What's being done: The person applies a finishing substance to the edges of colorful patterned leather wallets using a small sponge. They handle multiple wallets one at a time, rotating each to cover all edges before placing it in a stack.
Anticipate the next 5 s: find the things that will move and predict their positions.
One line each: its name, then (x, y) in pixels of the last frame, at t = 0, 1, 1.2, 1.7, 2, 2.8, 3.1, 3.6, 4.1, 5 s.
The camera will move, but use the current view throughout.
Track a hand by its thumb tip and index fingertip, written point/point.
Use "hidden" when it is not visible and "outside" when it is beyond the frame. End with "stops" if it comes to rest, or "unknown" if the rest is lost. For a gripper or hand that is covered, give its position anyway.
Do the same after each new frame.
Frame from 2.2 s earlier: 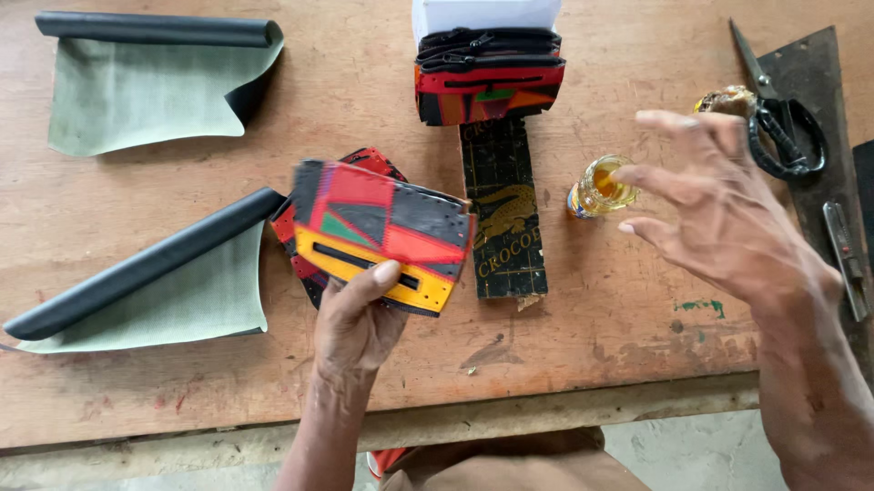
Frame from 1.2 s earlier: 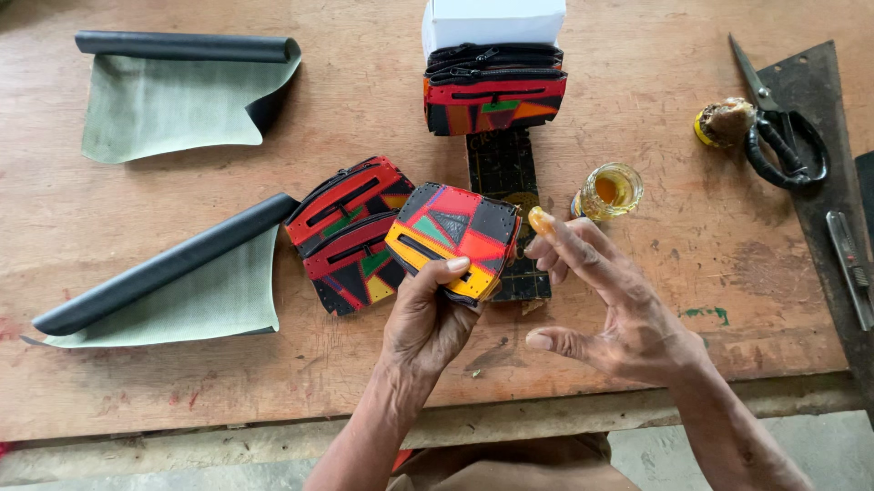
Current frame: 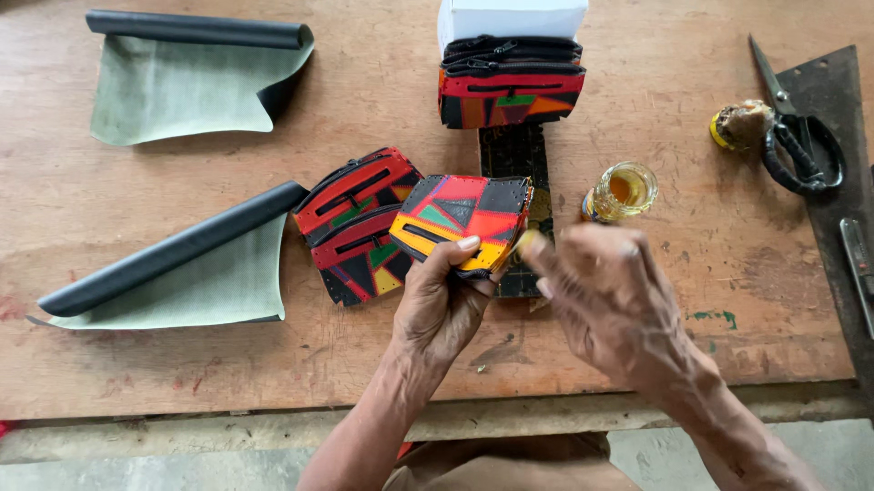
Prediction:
patchwork leather wallet with yellow band: (462, 225) (459, 226) (459, 228) (440, 225) (438, 226) (433, 222) (431, 222) (430, 218) (429, 215) (422, 236)
left hand: (467, 243)/(467, 219) (470, 242)/(471, 217) (468, 248)/(469, 219) (465, 263)/(449, 236) (464, 260)/(453, 236) (462, 260)/(449, 233) (460, 259)/(447, 234) (461, 254)/(448, 231) (461, 252)/(450, 228) (438, 246)/(437, 224)
right hand: (547, 291)/(521, 256) (557, 279)/(534, 238) (551, 272)/(519, 248) (565, 273)/(555, 225) (569, 272)/(543, 237) (568, 270)/(534, 234) (580, 285)/(530, 253) (565, 286)/(527, 261) (543, 308)/(513, 274) (638, 243)/(640, 203)

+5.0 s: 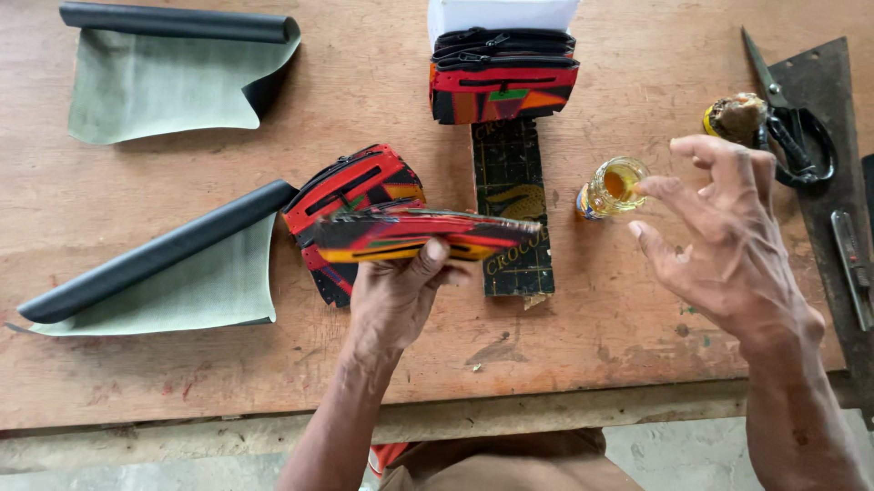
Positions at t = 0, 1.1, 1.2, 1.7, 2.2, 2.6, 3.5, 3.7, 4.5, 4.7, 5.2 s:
patchwork leather wallet with yellow band: (421, 233) (391, 302) (386, 300) (375, 283) (372, 278) (373, 276) (364, 269) (471, 195) (543, 108) (539, 106) (519, 102)
left hand: (437, 243)/(436, 220) (405, 233)/(408, 269) (403, 234)/(406, 265) (389, 216)/(391, 246) (381, 214)/(388, 243) (382, 212)/(388, 241) (370, 202)/(379, 232) (443, 207)/(409, 169) (521, 93)/(525, 75) (519, 90)/(523, 73) (408, 52)/(425, 30)
right hand: (641, 240)/(643, 200) (531, 385)/(518, 283) (524, 396)/(503, 300) (512, 364)/(494, 318) (508, 338)/(493, 307) (509, 348)/(490, 317) (515, 377)/(481, 360) (542, 357)/(520, 327) (571, 352)/(555, 320) stops

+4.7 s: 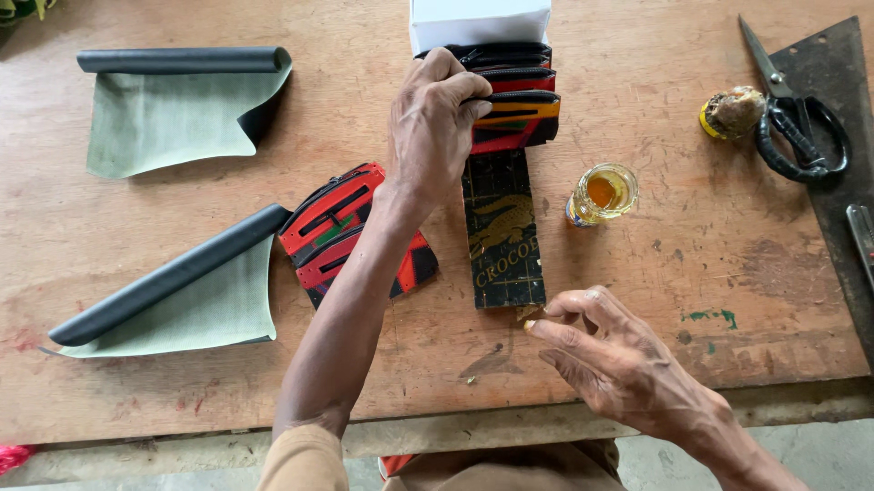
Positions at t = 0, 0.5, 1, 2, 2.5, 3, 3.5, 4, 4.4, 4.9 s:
patchwork leather wallet with yellow band: (500, 121) (480, 120) stops
patchwork leather wallet with red band: (365, 266) (365, 266) (361, 266) (384, 275) (418, 282) (417, 279) (422, 270) (425, 274) (423, 278) (441, 283)
left hand: (486, 104)/(488, 88) (373, 79)/(385, 57) (426, 319)/(388, 215) (426, 280)/(409, 229) (444, 298)/(458, 229) (452, 291)/(459, 225) (448, 277)/(453, 215) (455, 284)/(458, 215) (460, 285)/(465, 224) (441, 290)/(459, 225)
right hand: (553, 363)/(531, 331) (557, 364)/(538, 332) (625, 272)/(629, 213) (664, 223)/(714, 163) (501, 362)/(503, 236) (501, 339)/(498, 245) (516, 315)/(493, 267) (498, 320)/(470, 276) (500, 325)/(477, 280) (602, 245)/(606, 194)

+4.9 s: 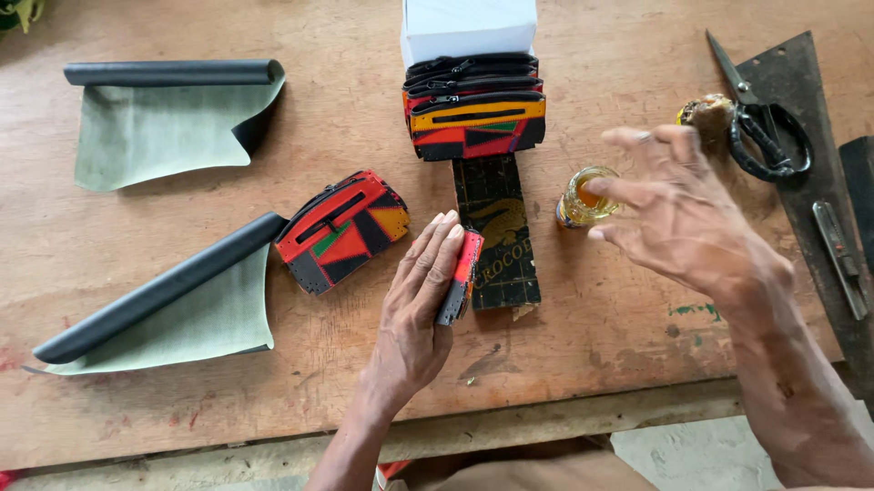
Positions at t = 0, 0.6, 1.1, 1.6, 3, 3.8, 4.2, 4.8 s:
patchwork leather wallet with red band: (457, 276) (463, 275) (465, 268) (435, 269) (415, 253) (411, 251) (421, 259) (408, 332)
left hand: (440, 292)/(458, 226) (451, 286)/(466, 222) (455, 292)/(470, 219) (459, 277)/(469, 222) (437, 279)/(470, 219) (435, 273)/(464, 213) (428, 270)/(451, 221) (452, 316)/(453, 297)
right hand: (594, 244)/(595, 195) (584, 293)/(594, 217) (509, 333)/(502, 237) (505, 320)/(503, 246) (520, 309)/(487, 292) (533, 303)/(497, 270) (551, 299)/(540, 260) (595, 233)/(622, 200)

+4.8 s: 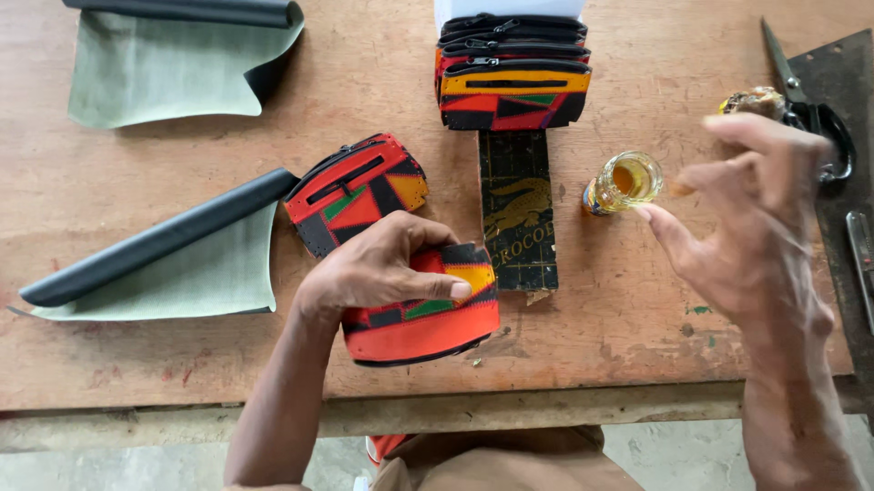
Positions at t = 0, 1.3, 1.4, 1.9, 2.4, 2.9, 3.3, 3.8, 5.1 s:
patchwork leather wallet with red band: (421, 304) (428, 295) (428, 294) (424, 286) (418, 276) (490, 305) (489, 298) (478, 290) (479, 288)
left hand: (471, 293)/(470, 272) (486, 293)/(486, 271) (483, 292)/(485, 267) (477, 280)/(478, 257) (466, 262)/(471, 242) (456, 247)/(510, 259) (471, 291)/(467, 260) (465, 294)/(477, 243) (479, 274)/(498, 261)
right hand: (627, 220)/(663, 187) (549, 350)/(513, 295) (548, 342)/(516, 291) (549, 327)/(513, 304) (562, 335)/(560, 312) (546, 308)/(582, 194) (621, 243)/(647, 170) (634, 238)/(646, 183) (536, 305)/(519, 256)

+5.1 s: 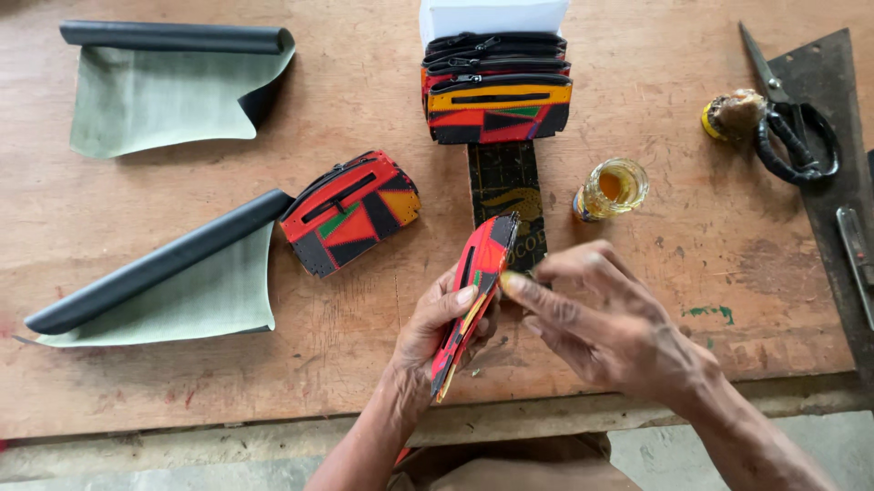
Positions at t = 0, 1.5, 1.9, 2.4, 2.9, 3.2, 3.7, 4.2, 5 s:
patchwork leather wallet with red band: (472, 303) (460, 278) (468, 278) (474, 269) (479, 260) (477, 250) (472, 244) (475, 249) (478, 261)
left hand: (470, 289)/(490, 275) (448, 276)/(460, 221) (442, 291)/(458, 264) (459, 295)/(461, 263) (469, 282)/(466, 253) (467, 267)/(465, 238) (463, 272)/(460, 232) (466, 279)/(465, 232) (464, 294)/(474, 242)
right hand: (527, 317)/(505, 270) (566, 293)/(559, 234) (610, 241)/(618, 188) (680, 215)/(722, 173) (511, 376)/(492, 264) (510, 345)/(482, 293) (522, 332)/(486, 293) (522, 308)/(500, 261) (506, 321)/(490, 275)

